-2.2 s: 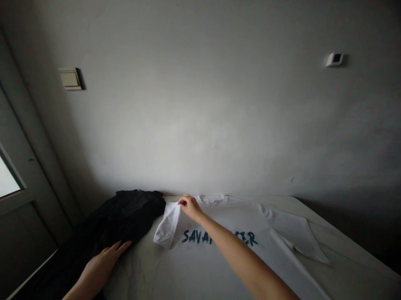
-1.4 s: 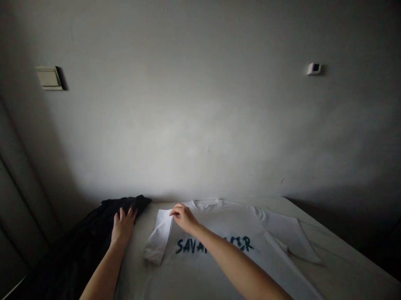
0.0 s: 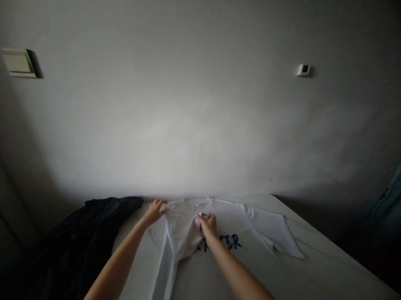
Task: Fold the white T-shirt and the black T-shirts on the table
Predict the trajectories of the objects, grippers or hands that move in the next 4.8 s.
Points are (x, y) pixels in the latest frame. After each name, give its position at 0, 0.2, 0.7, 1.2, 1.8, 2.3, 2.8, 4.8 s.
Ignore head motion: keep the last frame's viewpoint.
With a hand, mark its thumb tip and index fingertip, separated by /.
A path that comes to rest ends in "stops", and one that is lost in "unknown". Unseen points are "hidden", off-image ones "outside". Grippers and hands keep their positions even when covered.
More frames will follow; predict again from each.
white T-shirt with dark lettering: (210, 268) (210, 263) (211, 258) (211, 261) (216, 259) (216, 265) (226, 286) outside
left hand: (165, 210)/(168, 205) (168, 210)/(167, 209) (174, 202)/(173, 205) (177, 207)/(176, 207) (174, 213)/(177, 208) (178, 216)/(177, 206) (179, 271)/(179, 250) outside
right hand: (197, 214)/(200, 215) (194, 221)/(198, 222) (204, 217)/(201, 212) (212, 229)/(203, 220) (194, 221)/(192, 211) (187, 225)/(192, 212) (200, 259)/(202, 242) outside

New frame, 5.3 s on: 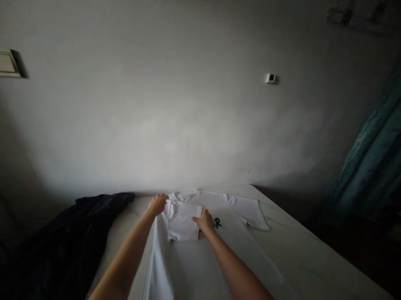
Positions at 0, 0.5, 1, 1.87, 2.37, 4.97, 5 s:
white T-shirt with dark lettering: (207, 248) (201, 243) (202, 247) (208, 252) (207, 260) (211, 220) (212, 219)
left hand: (168, 204)/(168, 200) (168, 201)/(168, 200) (170, 198)/(168, 198) (167, 227)/(176, 222) (172, 235)/(177, 223) unknown
right hand: (194, 217)/(200, 213) (192, 211)/(196, 202) (196, 199)/(197, 198) unknown

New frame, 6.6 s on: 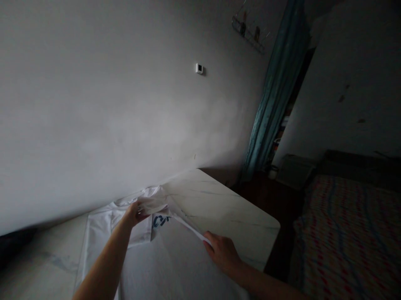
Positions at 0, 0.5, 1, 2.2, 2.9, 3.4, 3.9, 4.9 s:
white T-shirt with dark lettering: (154, 250) (146, 253) (143, 238) (145, 260) (142, 259) (141, 258) (137, 243) (138, 249)
right hand: (207, 242)/(204, 242) (187, 286)/(182, 277) (163, 188)/(155, 187) (189, 275)/(184, 262) (190, 292)/(184, 289) (185, 289)/(182, 288) (150, 201)/(152, 193) (146, 202)/(148, 194)

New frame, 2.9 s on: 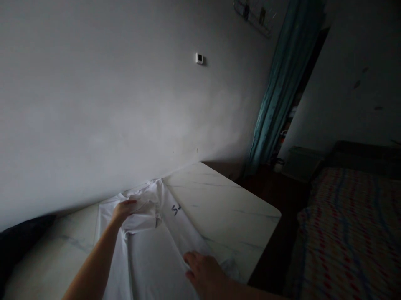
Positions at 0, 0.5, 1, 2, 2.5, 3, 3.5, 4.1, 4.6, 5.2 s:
white T-shirt with dark lettering: (149, 243) (148, 246) (144, 238) (148, 244) (148, 242) (144, 240) (147, 240) (150, 242) (149, 248) (144, 254)
left hand: (133, 207)/(137, 201) (126, 214)/(132, 203) (125, 215)/(129, 205) (145, 230)/(154, 214) (161, 195)/(163, 187) (156, 197)/(156, 189) (157, 210)/(163, 200) (156, 231)/(160, 217) (181, 231)/(183, 219) (199, 253)/(201, 230)
right hand: (192, 271)/(186, 268) (188, 268)/(185, 267) (154, 192)/(156, 185) (150, 193)/(152, 185) (159, 190)/(158, 183) (159, 187)/(159, 181) (162, 204)/(159, 197) (173, 241)/(169, 226) (195, 279)/(190, 262) outside

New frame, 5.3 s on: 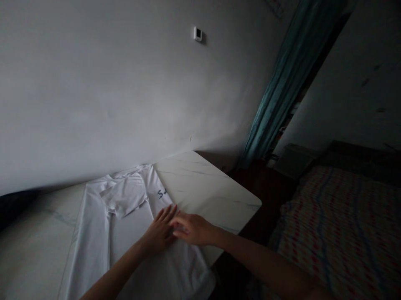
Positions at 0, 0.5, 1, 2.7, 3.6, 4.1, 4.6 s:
left hand: (176, 232)/(180, 212) (173, 240)/(181, 221) (175, 298)/(196, 272) (162, 213)/(167, 201) unknown
right hand: (174, 244)/(169, 235) (197, 297)/(182, 261) (212, 286)/(201, 272) outside (140, 176)/(142, 169) (133, 183)/(132, 176) (140, 201)/(138, 193)

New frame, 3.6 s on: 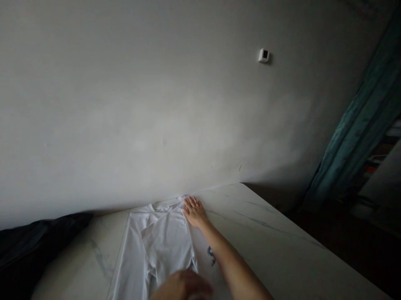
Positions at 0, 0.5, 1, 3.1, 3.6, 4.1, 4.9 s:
white T-shirt with dark lettering: (168, 267) (168, 267) (168, 267) (169, 248) (170, 247) (168, 244) (167, 245)
right hand: (183, 210)/(184, 200) (176, 219)/(174, 208) (186, 257)/(183, 239) (191, 199)/(189, 201) unknown

